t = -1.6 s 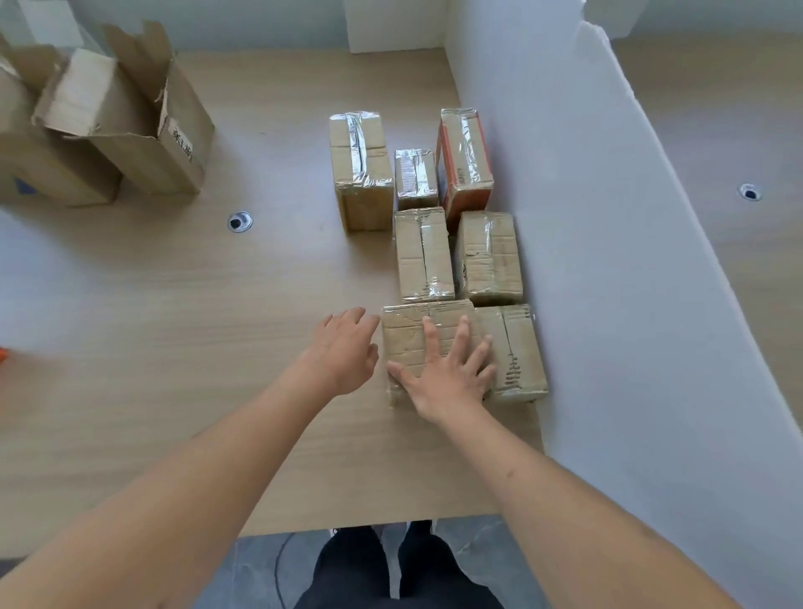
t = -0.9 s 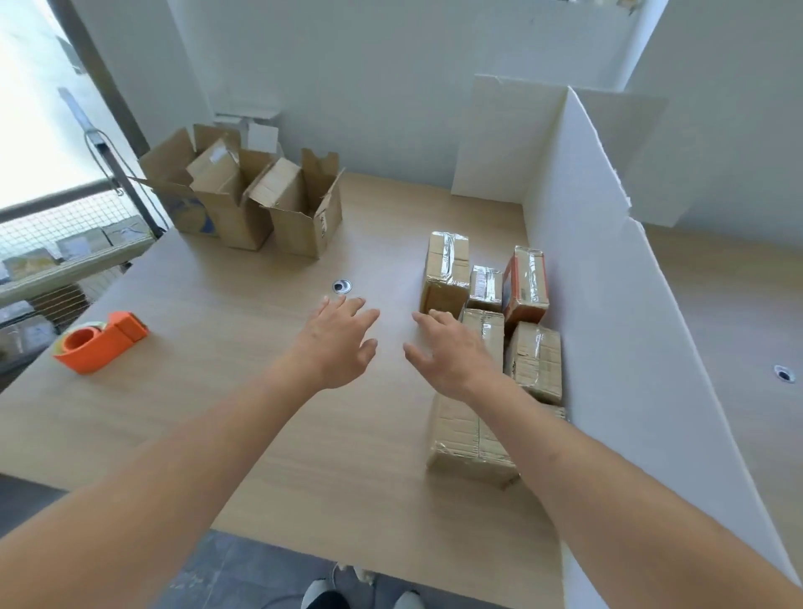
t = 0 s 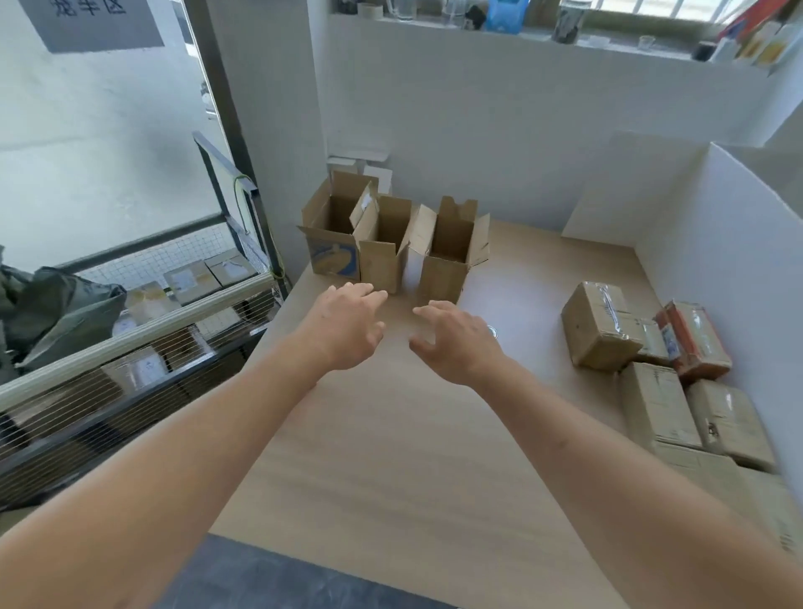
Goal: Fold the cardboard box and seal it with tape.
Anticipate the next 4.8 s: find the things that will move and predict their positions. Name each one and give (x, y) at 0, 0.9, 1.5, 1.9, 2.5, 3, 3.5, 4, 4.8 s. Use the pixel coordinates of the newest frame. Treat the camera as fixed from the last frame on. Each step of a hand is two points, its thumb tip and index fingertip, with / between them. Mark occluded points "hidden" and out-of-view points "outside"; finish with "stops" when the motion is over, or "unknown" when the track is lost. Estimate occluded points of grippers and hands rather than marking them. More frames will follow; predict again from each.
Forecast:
small brown cardboard box with notched flaps: (447, 254) (447, 254) (456, 262) (433, 305) (382, 378) (395, 382) (392, 381) (394, 375) (380, 388)
left hand: (383, 322)/(383, 289) (416, 266)/(418, 251) (410, 278)/(410, 264) (379, 309)/(379, 294) (331, 365)/(337, 335) (349, 369)/(358, 334) (360, 374)/(367, 323) (361, 349)/(373, 317) (352, 382)/(362, 375)
right hand: (412, 334)/(418, 307) (442, 275)/(448, 254) (457, 289)/(447, 281) (399, 313)/(396, 310) (335, 372)/(340, 358) (430, 392)/(452, 363) (407, 375)/(431, 366) (374, 408)/(410, 376) (383, 389)/(415, 350)

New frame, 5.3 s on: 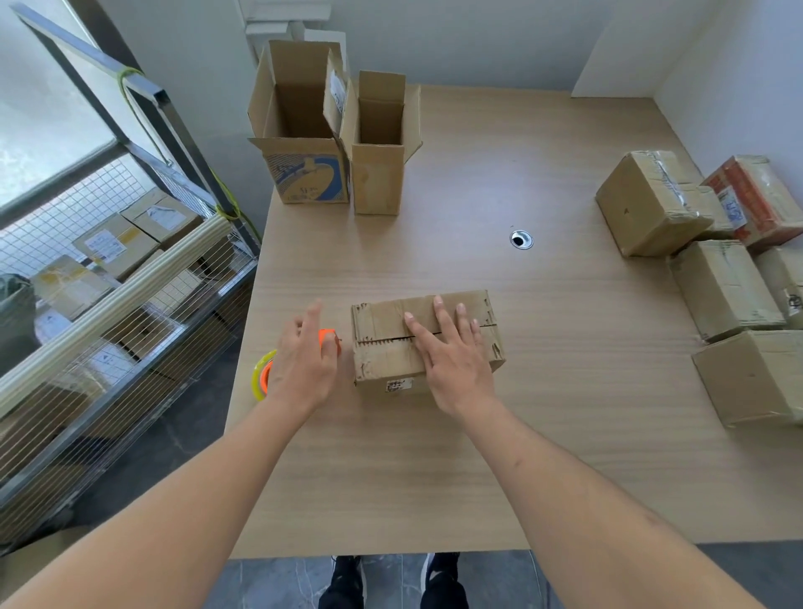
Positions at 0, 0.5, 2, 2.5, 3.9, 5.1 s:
small brown cardboard box with notched flaps: (420, 342) (417, 347) (400, 368) (400, 368) (400, 368) (394, 360)
orange tape dispenser with tape roll: (282, 368) (289, 363) (358, 345) (357, 343) (362, 343) (345, 348)
left hand: (331, 331)/(319, 298) (302, 389)/(297, 325) (327, 377)/(392, 357) (331, 376)/(390, 355) (355, 367)/(391, 332) (330, 359)/(376, 321)
right hand: (424, 339)/(411, 310) (418, 344)/(407, 316) (416, 344)/(405, 345) (409, 337)/(402, 327) (477, 346)/(487, 341) (453, 337)/(460, 341)

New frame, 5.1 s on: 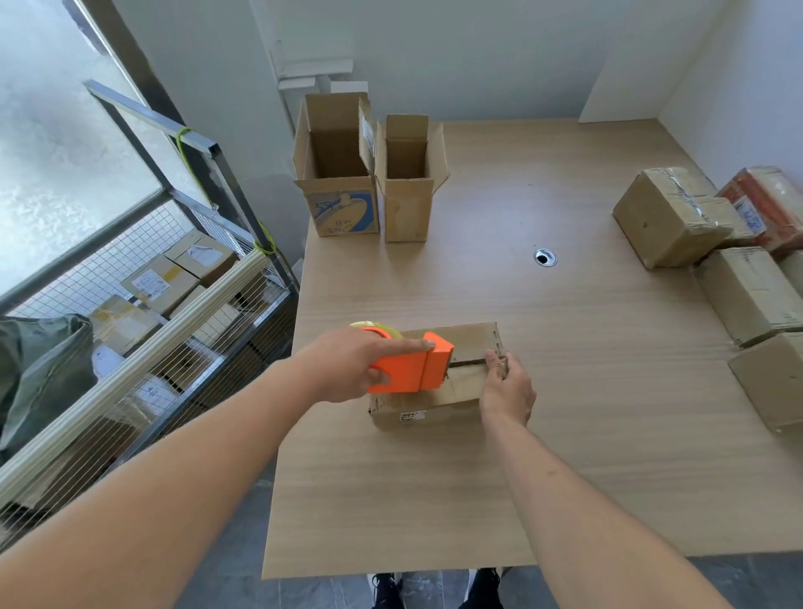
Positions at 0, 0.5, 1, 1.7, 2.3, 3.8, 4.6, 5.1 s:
small brown cardboard box with notched flaps: (439, 374) (433, 371) (432, 371) (439, 355) (445, 352) (437, 342) stops
orange tape dispenser with tape roll: (401, 362) (288, 371) (309, 392) (301, 401) (332, 396) (344, 342) (371, 401) (363, 403)
left hand: (387, 373)/(430, 335) (287, 371)/(319, 332) (313, 395)/(342, 355) (295, 402)/(319, 364) (356, 377)/(352, 351) (349, 373)/(336, 300) (373, 404)/(402, 353) (364, 406)/(392, 359)
right hand: (496, 350)/(501, 354) (496, 351)/(502, 355) (379, 352)/(429, 325) (375, 364)/(424, 317) (377, 367)/(423, 316) (392, 343)/(385, 326) (509, 373)/(509, 377) (496, 380)/(496, 382)

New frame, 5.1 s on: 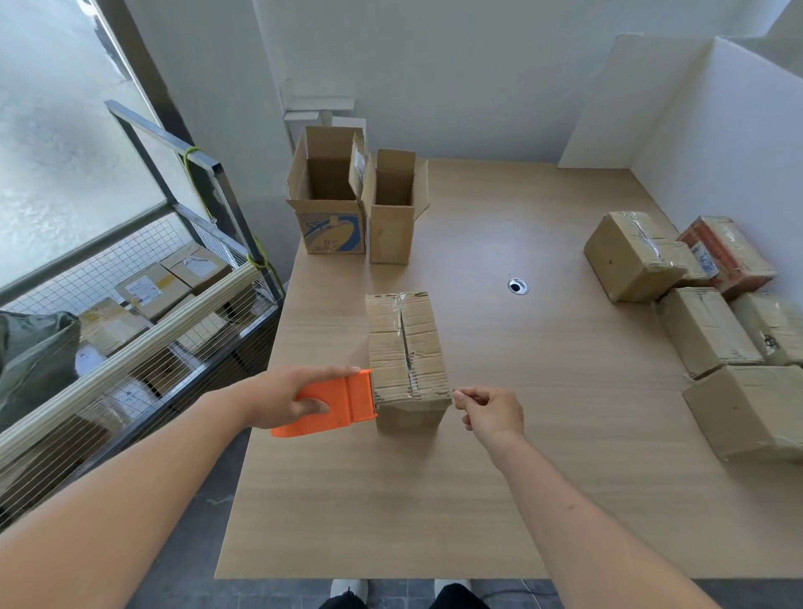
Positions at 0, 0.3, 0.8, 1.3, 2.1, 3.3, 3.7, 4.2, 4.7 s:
small brown cardboard box with notched flaps: (408, 357) (408, 357) (408, 357) (412, 353) (412, 350) (421, 351) (434, 353) (430, 348) (397, 343)
orange tape dispenser with tape roll: (326, 403) (332, 397) (335, 392) (319, 402) (341, 422) (324, 326) (319, 329) (325, 327) (330, 336)
left hand: (328, 406)/(357, 364) (333, 399)/(363, 361) (338, 394)/(369, 358) (315, 407)/(344, 368) (369, 394)/(366, 388) (327, 332)/(309, 285) (318, 346)/(324, 295) (319, 344)/(330, 296) (322, 360)/(340, 314)
right hand: (457, 393)/(455, 395) (454, 393)/(452, 392) (441, 399)/(446, 391) (422, 402)/(420, 400) (378, 392)/(407, 376) (447, 390)/(431, 334) (375, 362)/(410, 323) (383, 388)/(404, 342) (386, 344)/(376, 325)

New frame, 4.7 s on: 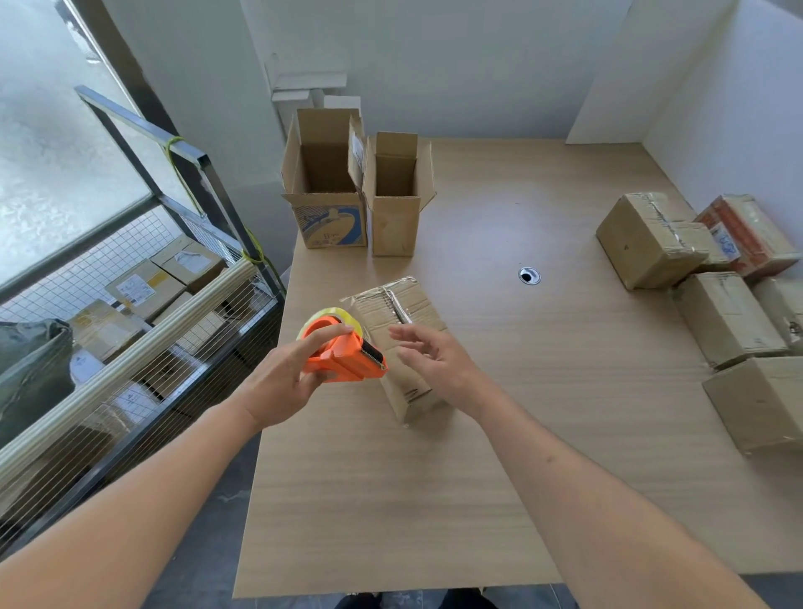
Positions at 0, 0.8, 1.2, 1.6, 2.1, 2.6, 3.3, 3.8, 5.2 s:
orange tape dispenser with tape roll: (340, 349) (373, 413) (369, 429) (387, 425) (383, 415) (387, 409) (350, 439) (374, 429) (357, 423)
left hand: (332, 375)/(349, 327) (386, 412)/(384, 346) (377, 431)/(375, 367) (391, 431)/(384, 370) (387, 426)/(379, 372) (389, 423)/(384, 369) (366, 438)/(355, 390) (394, 413)/(368, 399) (353, 420)/(350, 398)
right hand: (400, 355)/(388, 335) (425, 373)/(424, 370) (481, 371)/(481, 370) (483, 367)/(482, 364) (469, 370)/(469, 363) (441, 398)/(434, 389) (430, 406)/(429, 391) (399, 408)/(417, 379) (394, 408)/(417, 374)

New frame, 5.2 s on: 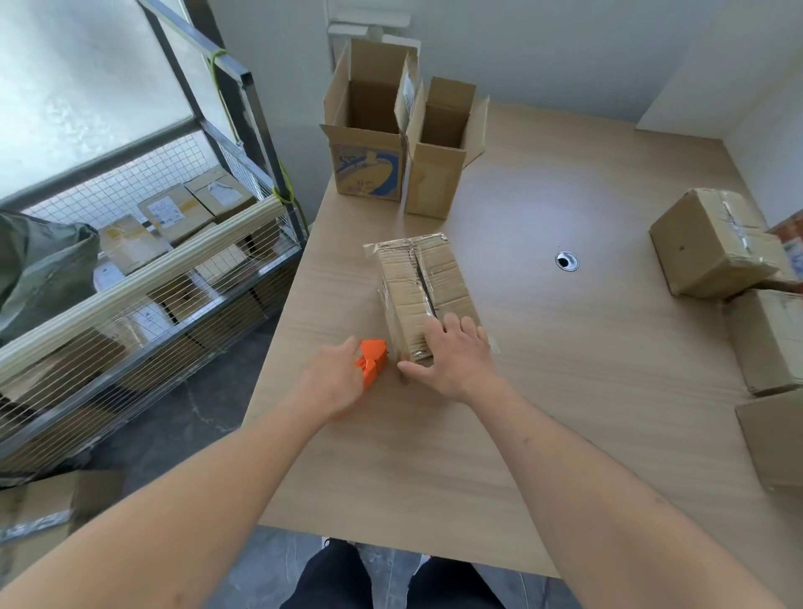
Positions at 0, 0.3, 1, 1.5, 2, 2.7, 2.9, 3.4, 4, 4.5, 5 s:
small brown cardboard box with notched flaps: (425, 304) (425, 304) (432, 301) (434, 303) (433, 303) (432, 301) (431, 304) (436, 310) (472, 338) (477, 334) (475, 326)
orange tape dispenser with tape roll: (358, 368) (369, 381) stops
left hand: (355, 368)/(355, 347) (388, 343)/(395, 321) (435, 355)/(440, 331) (434, 358)/(438, 337) (430, 361)/(437, 335) (418, 368)/(434, 334) (397, 346)/(432, 331) (432, 372)/(434, 360) (423, 340)/(436, 312) (428, 386)/(439, 315) (440, 400)/(444, 319)
right hand: (399, 363)/(429, 334) (411, 389)/(433, 351) (486, 356)/(484, 338) (495, 350)/(483, 333) (500, 353)/(475, 322) (466, 345)/(477, 330) (469, 344)/(479, 331) (478, 384)/(492, 315) (537, 364)/(520, 307) (492, 366)/(477, 335) (447, 403)/(465, 348)

